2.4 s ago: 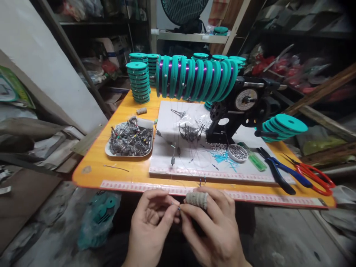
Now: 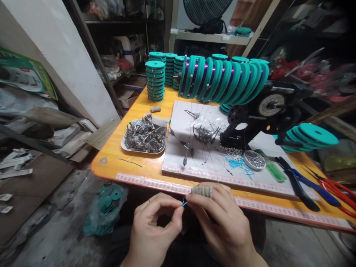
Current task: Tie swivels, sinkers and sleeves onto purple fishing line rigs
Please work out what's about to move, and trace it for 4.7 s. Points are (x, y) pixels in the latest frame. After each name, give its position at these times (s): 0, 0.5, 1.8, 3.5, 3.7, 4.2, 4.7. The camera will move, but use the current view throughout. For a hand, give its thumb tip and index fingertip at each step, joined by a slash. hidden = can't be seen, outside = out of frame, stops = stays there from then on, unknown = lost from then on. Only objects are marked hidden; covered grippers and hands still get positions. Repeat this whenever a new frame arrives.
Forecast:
purple fishing line rig with swivel, sleeve and sinker: (184, 202) (186, 204) (211, 195) (219, 235) (215, 226) (197, 207) (204, 219)
left hand: (183, 209)/(182, 210) (180, 207)/(183, 211) (197, 191)/(202, 196) (224, 238)/(213, 246) (221, 228)/(204, 235) (186, 209)/(192, 214) (208, 223)/(196, 225)
right hand: (196, 201)/(189, 200) (199, 201)/(191, 199) (239, 221)/(238, 200) unknown

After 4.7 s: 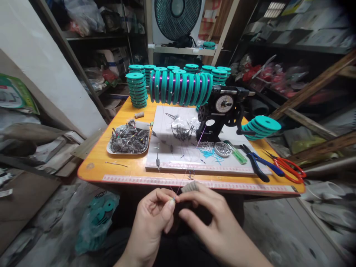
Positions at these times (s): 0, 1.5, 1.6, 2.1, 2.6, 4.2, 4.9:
purple fishing line rig with swivel, sleeve and sinker: (176, 198) (193, 211) (198, 212) (198, 218) (180, 199) (188, 215) (188, 210)
left hand: (177, 199)/(172, 206) (195, 209)/(192, 213) (198, 210)/(196, 214) (201, 220)/(191, 231) (175, 211)/(180, 218) (192, 213)/(182, 221) (183, 217)/(183, 226)
right hand: (183, 206)/(180, 203) (200, 219)/(194, 221) (211, 223)/(200, 216) (215, 232)/(206, 228) (188, 192)/(177, 197) unknown

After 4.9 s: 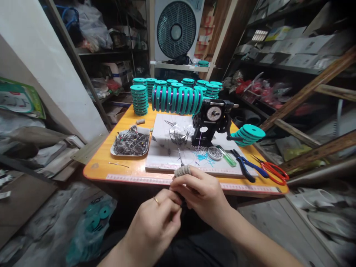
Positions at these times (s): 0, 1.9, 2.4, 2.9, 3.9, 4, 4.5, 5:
purple fishing line rig with swivel, sleeve and sinker: (182, 202) (179, 206) (183, 205) (180, 208) (181, 204) (184, 206) (189, 211) (176, 200)
left hand: (179, 209)/(178, 218) (182, 203)/(175, 214) (175, 211)/(181, 216) (184, 205)/(179, 215) (184, 207)/(178, 216) (186, 208)/(180, 219) (191, 212)/(184, 221) (170, 209)/(175, 215)

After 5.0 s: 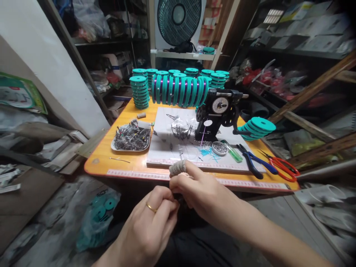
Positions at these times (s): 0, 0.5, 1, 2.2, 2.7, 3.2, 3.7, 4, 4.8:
purple fishing line rig with swivel, sleeve and sinker: (178, 197) (178, 200) (190, 208) (169, 194) (173, 196) stops
left hand: (171, 206)/(177, 212) (178, 201)/(171, 210) (191, 206)/(188, 212) (162, 199)/(166, 202) (170, 198)/(168, 205) (171, 200)/(168, 206) (177, 199)/(169, 202) (177, 201)/(171, 204) (183, 205)/(169, 203)
right hand: (182, 189)/(176, 195) (185, 202)/(182, 200) (207, 219)/(194, 216) (177, 197)/(171, 197) (180, 197)/(177, 197) (178, 198)/(175, 199) (181, 196)/(176, 197) (182, 194)/(178, 200) (183, 198)/(178, 199)

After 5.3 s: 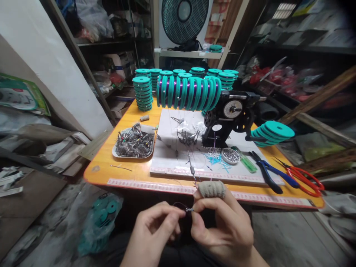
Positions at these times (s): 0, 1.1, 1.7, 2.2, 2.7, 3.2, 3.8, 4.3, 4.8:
purple fishing line rig with swivel, sleeve and sinker: (187, 210) (186, 208) (181, 205) (183, 213) (200, 228) (191, 231) (157, 226) (161, 221) (179, 215)
left hand: (174, 207)/(173, 216) (186, 211)/(176, 198) (170, 201)/(169, 202) (170, 221)/(181, 217) (193, 238)/(200, 237) (184, 223)/(180, 224) (149, 214)/(144, 202) (123, 191)/(126, 181) (178, 223)/(180, 220)
right hand: (196, 207)/(196, 210) (195, 210)/(195, 211) (193, 205)/(191, 210) (193, 214)/(190, 216) (202, 227)/(200, 229) (201, 226)/(198, 236) (170, 224)/(163, 233) (174, 220)/(168, 226) (185, 214)/(184, 219)

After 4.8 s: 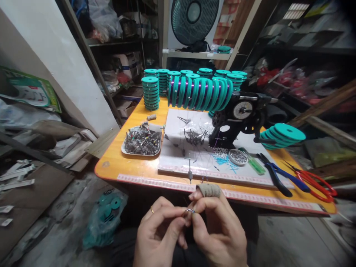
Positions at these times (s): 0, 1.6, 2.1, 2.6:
purple fishing line rig with swivel, sleeve and sinker: (189, 211) (160, 225) (167, 218) (171, 213)
pliers with blue and black handles: (279, 174) (279, 174) (279, 174) (307, 184)
right hand: (195, 210)/(195, 214) (168, 238)/(153, 210) (272, 180)/(280, 166) (297, 190)/(304, 170)

